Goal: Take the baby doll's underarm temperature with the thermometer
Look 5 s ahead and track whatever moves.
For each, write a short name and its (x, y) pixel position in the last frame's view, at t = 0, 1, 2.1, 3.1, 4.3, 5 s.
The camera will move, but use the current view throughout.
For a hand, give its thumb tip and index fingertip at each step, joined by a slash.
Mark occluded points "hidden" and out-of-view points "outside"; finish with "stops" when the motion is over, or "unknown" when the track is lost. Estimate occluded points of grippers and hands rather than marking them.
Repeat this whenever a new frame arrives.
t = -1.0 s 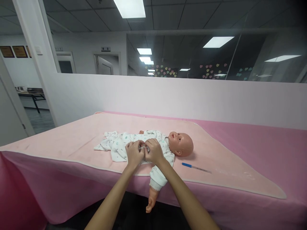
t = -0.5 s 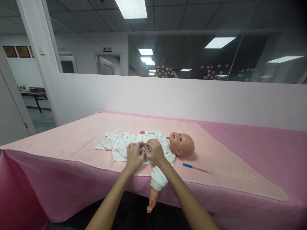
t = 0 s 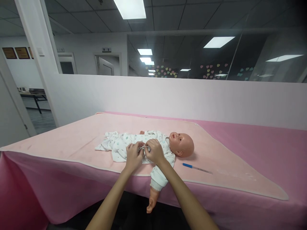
thermometer with blue end: (196, 168) (196, 168) (196, 168) (196, 168) (189, 159) (167, 127)
left hand: (142, 149)/(145, 146) (142, 148)/(143, 146) (139, 143)/(137, 149) (131, 145)/(131, 142) (151, 143)/(156, 141) (163, 143)/(162, 141)
right hand: (147, 147)/(146, 149) (145, 145)/(144, 147) (151, 141)/(150, 142) (176, 154)/(173, 152) (184, 151)/(192, 160) (165, 118)/(167, 128)

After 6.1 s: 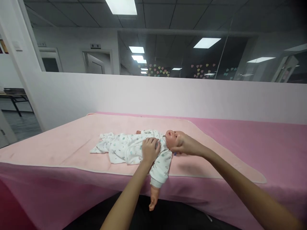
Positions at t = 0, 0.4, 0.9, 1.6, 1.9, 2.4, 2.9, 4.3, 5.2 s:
thermometer with blue end: (176, 153) (180, 135) (184, 149) (186, 162) (187, 162) (187, 161) (193, 167) stops
white patterned baby onesie: (132, 148) (132, 148) (132, 148) (132, 148) (132, 148) (132, 148) (132, 153) (135, 151) (135, 154)
right hand: (175, 135)/(181, 144) (174, 128)/(175, 140) (165, 137)/(174, 146) (186, 169)/(183, 164) (188, 164)/(184, 161) (191, 170)/(185, 162) (163, 148)/(155, 144) (163, 146)/(158, 141) (163, 145)/(161, 139)

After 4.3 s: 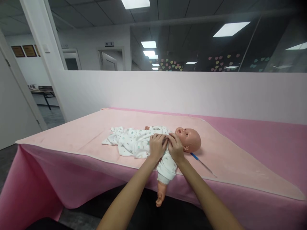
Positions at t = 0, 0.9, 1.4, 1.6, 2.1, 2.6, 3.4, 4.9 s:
left hand: (168, 139)/(168, 138) (168, 139)/(169, 138) (168, 139)/(168, 138) (167, 140)/(168, 139) (166, 139)/(167, 139) (166, 139)/(168, 137) (166, 139)/(168, 137) (160, 140)/(161, 140)

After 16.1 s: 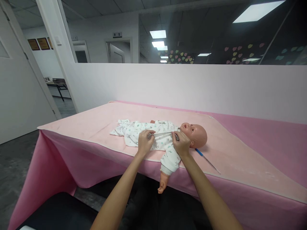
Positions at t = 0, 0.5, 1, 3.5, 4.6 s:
left hand: (152, 136)/(156, 134) (150, 134)/(153, 133) (148, 133)/(151, 132) (155, 119)/(168, 114) (163, 125)/(165, 122)
right hand: (174, 133)/(172, 135) (174, 133)/(173, 135) (174, 133)/(173, 135) (168, 126)/(170, 126) (178, 135)/(176, 137)

